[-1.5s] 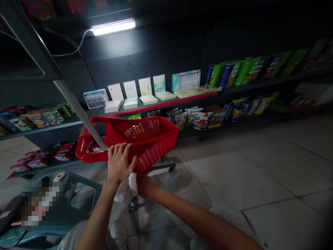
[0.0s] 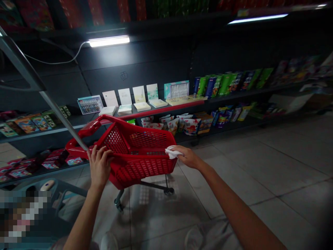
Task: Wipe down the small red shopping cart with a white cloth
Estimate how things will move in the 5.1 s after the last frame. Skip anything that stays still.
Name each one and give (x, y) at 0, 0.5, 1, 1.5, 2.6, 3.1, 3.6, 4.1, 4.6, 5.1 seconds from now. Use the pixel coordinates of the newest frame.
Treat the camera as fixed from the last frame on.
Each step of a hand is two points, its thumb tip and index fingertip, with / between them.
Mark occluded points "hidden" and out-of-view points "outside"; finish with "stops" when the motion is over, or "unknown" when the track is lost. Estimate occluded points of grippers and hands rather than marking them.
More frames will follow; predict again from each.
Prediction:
small red shopping cart: (131, 153) (129, 150) (127, 150) (126, 151) (127, 150) (126, 150) (126, 149) (126, 152) (131, 156) (138, 162)
white cloth: (173, 152) (165, 159) (169, 147) (168, 170) (171, 161) (156, 191) (157, 194) (173, 163) (162, 146) (152, 143)
left hand: (111, 158)/(113, 151) (134, 167)/(136, 153) (142, 171)/(140, 165) (138, 172)/(137, 165) (139, 172)/(138, 165) (140, 172)/(138, 163) (141, 171)/(139, 164) (138, 174)/(138, 167) (125, 176)/(128, 178) (121, 180)/(123, 180)
right hand: (178, 155)/(169, 152) (169, 162)/(161, 159) (173, 153)/(167, 147) (166, 172)/(166, 163) (170, 162)/(168, 159) (153, 185)/(153, 185) (155, 190)/(157, 188) (171, 159)/(171, 157) (165, 152)/(162, 145) (154, 151)/(149, 144)

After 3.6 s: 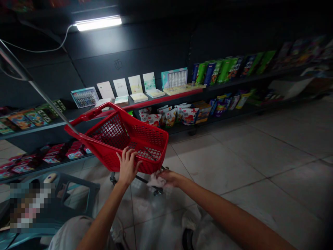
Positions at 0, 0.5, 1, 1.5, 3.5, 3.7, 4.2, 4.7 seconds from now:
small red shopping cart: (124, 141) (124, 143) (129, 147) (136, 153) stops
white cloth: (156, 181) (171, 152) (160, 136) (149, 134) (124, 182) (119, 148) (123, 125) (128, 140)
left hand: (139, 161)/(138, 154) (136, 164)/(136, 157) (124, 166)/(127, 168) (120, 170)/(122, 170) (115, 160)/(114, 147) (117, 160)/(114, 148) stops
right hand: (153, 177)/(155, 176) (169, 149)/(169, 146) (162, 141)/(160, 135) (152, 141)/(146, 135) (122, 180)/(121, 179) (117, 150)/(117, 148) (125, 131)/(120, 128) (130, 137)/(129, 133)

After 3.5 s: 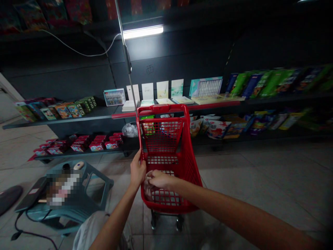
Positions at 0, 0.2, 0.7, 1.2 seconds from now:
white cloth: (149, 185) (148, 150) (151, 127) (153, 142)
right hand: (146, 183)/(146, 182) (146, 151)/(145, 150) (152, 133)/(148, 129) (155, 139)/(154, 136)

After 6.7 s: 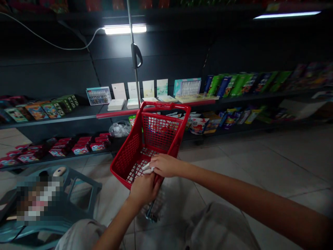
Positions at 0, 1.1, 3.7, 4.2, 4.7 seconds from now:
small red shopping cart: (152, 146) (157, 139) (153, 139) stops
white cloth: hidden (140, 192) hidden (177, 150) (162, 168)
left hand: (158, 179)/(156, 179) (151, 164)/(149, 170) (144, 167)/(142, 170) stops

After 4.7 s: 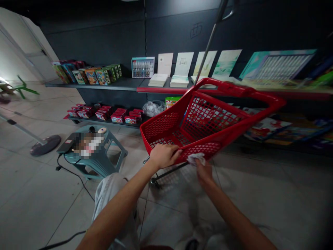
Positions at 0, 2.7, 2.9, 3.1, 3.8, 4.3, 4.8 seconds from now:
small red shopping cart: (200, 125) (191, 133) (197, 132) (207, 132) (205, 126) (199, 126) (196, 125)
white cloth: (196, 159) hidden (255, 130) (250, 129) (230, 141) (214, 151) (260, 153)
left hand: (182, 151)/(178, 153) (161, 128)/(157, 133) (174, 134)/(174, 130) (215, 159)/(226, 143) (230, 164)/(217, 152) (213, 159)/(203, 143) (203, 150)/(197, 142)

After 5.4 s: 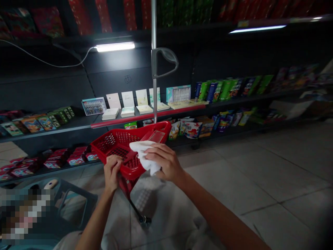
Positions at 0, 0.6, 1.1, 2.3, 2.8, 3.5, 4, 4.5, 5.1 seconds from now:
small red shopping cart: (129, 149) (130, 154) (126, 153) (131, 159) (140, 150) (141, 156) (140, 153) stops
white cloth: (147, 155) (161, 137) (149, 154) hidden (129, 159) (132, 163) (142, 161) (149, 159) (182, 145)
left hand: (119, 162)/(123, 166) (105, 162)/(109, 165) (136, 170)/(130, 155) (100, 165)/(108, 158) (107, 167)/(112, 158) (122, 168)/(115, 165) (119, 165)/(112, 162) (118, 162)/(111, 158) (115, 157)/(110, 154)
right hand: (152, 169)/(141, 161) (167, 142)/(160, 136) (153, 158)/(148, 150) unknown

